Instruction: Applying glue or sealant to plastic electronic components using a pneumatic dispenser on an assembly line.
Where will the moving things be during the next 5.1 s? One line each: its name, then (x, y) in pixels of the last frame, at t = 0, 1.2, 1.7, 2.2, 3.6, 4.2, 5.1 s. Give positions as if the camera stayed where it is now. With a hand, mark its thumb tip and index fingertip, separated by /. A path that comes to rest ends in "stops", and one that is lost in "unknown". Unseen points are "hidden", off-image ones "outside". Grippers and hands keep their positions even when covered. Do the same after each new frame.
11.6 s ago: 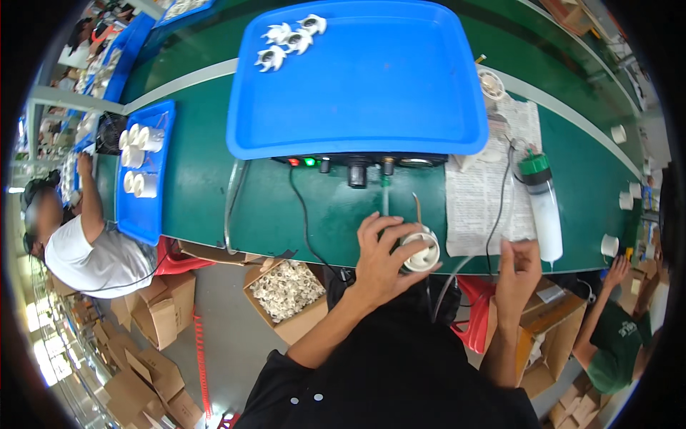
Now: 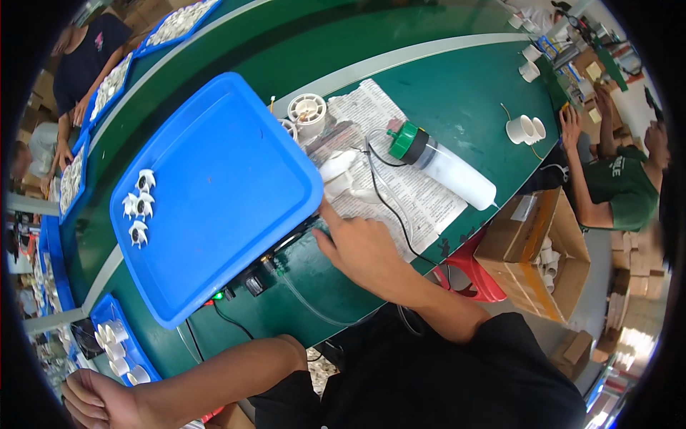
white cylindrical plastic housing: (520, 130) (520, 130) (520, 130) (517, 133) (342, 283) (349, 277) (351, 274)
white cylindrical plastic housing: (534, 131) (534, 131) (534, 131) (534, 134) (361, 256) stops
glue syringe with green cap: (443, 166) (443, 166) (443, 166) (443, 166) (424, 144) (452, 194) (386, 244)
right hand: (320, 235)/(324, 189) (323, 206)/(321, 190) (326, 216)/(334, 184) (529, 131)/(539, 135) (429, 164)/(434, 127) (574, 176)/(454, 71) (492, 228)/(372, 169)

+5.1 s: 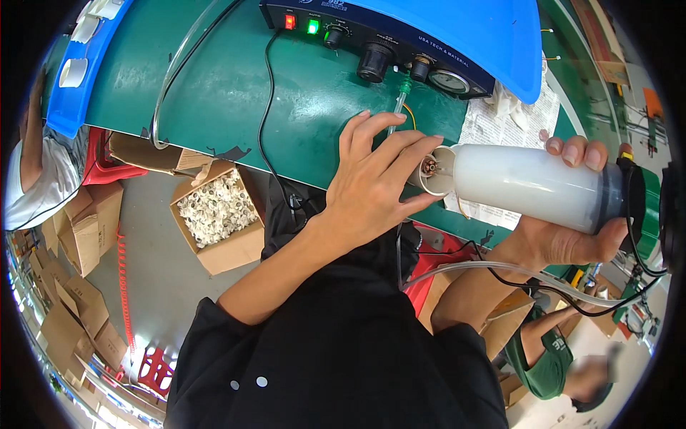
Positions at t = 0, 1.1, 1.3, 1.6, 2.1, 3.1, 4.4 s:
white cylindrical plastic housing: (433, 171) (434, 172) (436, 171) (439, 171) (437, 167) (438, 168) (420, 156)
glue syringe with green cap: (549, 190) (544, 195) (548, 199) (565, 208) (575, 214) (572, 209) (552, 198)
left hand: (422, 194)/(438, 143) (423, 194)/(438, 141) (424, 193)/(439, 139) (426, 191)/(448, 140) (428, 199)/(465, 173) (421, 190)/(465, 171) (408, 182)/(402, 123)
right hand: (623, 257)/(620, 159) (614, 269)/(604, 178) (620, 292)/(625, 185) (623, 296)/(632, 202) (622, 279)/(623, 206) (618, 268)/(620, 191) (545, 180)/(572, 170)

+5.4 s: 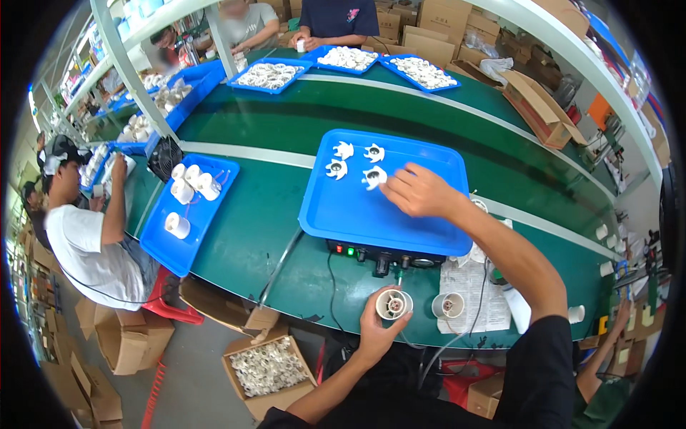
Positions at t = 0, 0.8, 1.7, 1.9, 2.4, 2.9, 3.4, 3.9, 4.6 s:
white cylindrical plastic housing: (392, 306) (411, 313) (406, 305) (403, 312) (180, 223) (190, 221) stops
white cylindrical plastic housing: (448, 306) (448, 306) (448, 306) (448, 306) (448, 306) (448, 306) (448, 306) (419, 307) (427, 311)
small white plastic impeller: (374, 178) (411, 310) (406, 305) (404, 312) (179, 222) hidden hidden hidden hidden
small white plastic impeller: (374, 153) (374, 153) (374, 153) (374, 153) (374, 153) (374, 153) (409, 203) (450, 270) (431, 306)
left hand: (407, 314)/(390, 288) (418, 325)/(412, 296) (416, 318)/(405, 289) (417, 323)/(408, 305) (194, 223)/(173, 215) (268, 245)/(258, 232) (440, 322)/(439, 289) (419, 322)/(414, 291) (425, 325)/(424, 298)
right hand: (397, 196)/(391, 190) (427, 307)/(430, 305) (443, 300)/(448, 323) (461, 319)/(456, 337) (454, 317)/(452, 326) (399, 181)/(397, 170) (387, 170)/(387, 167) (460, 283)/(459, 276) (440, 309)/(444, 308)

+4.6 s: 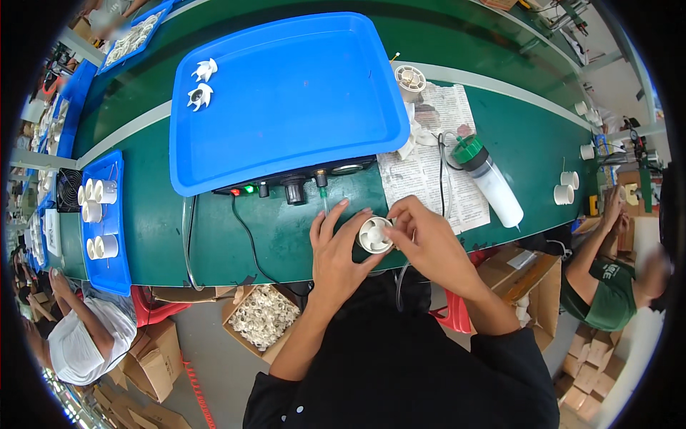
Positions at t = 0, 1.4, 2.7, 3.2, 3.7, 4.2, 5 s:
white cylindrical plastic housing: (375, 235) (375, 229) (86, 238) stops
pair of white plastic housings: (566, 188) (566, 188) (566, 188) (558, 186) (479, 193) (401, 216) (398, 217)
left hand: (382, 246)/(369, 215) (380, 244)/(370, 219) (144, 240)/(128, 234) (275, 258)/(273, 251) (288, 186)/(271, 158) (324, 239)/(317, 216) (385, 241)/(364, 200)
right hand: (392, 228)/(398, 224) (448, 210)/(452, 233) (560, 194)/(567, 188) (564, 188)/(568, 184) (500, 202)/(496, 189) (406, 227)/(414, 219) (476, 179)/(500, 147)

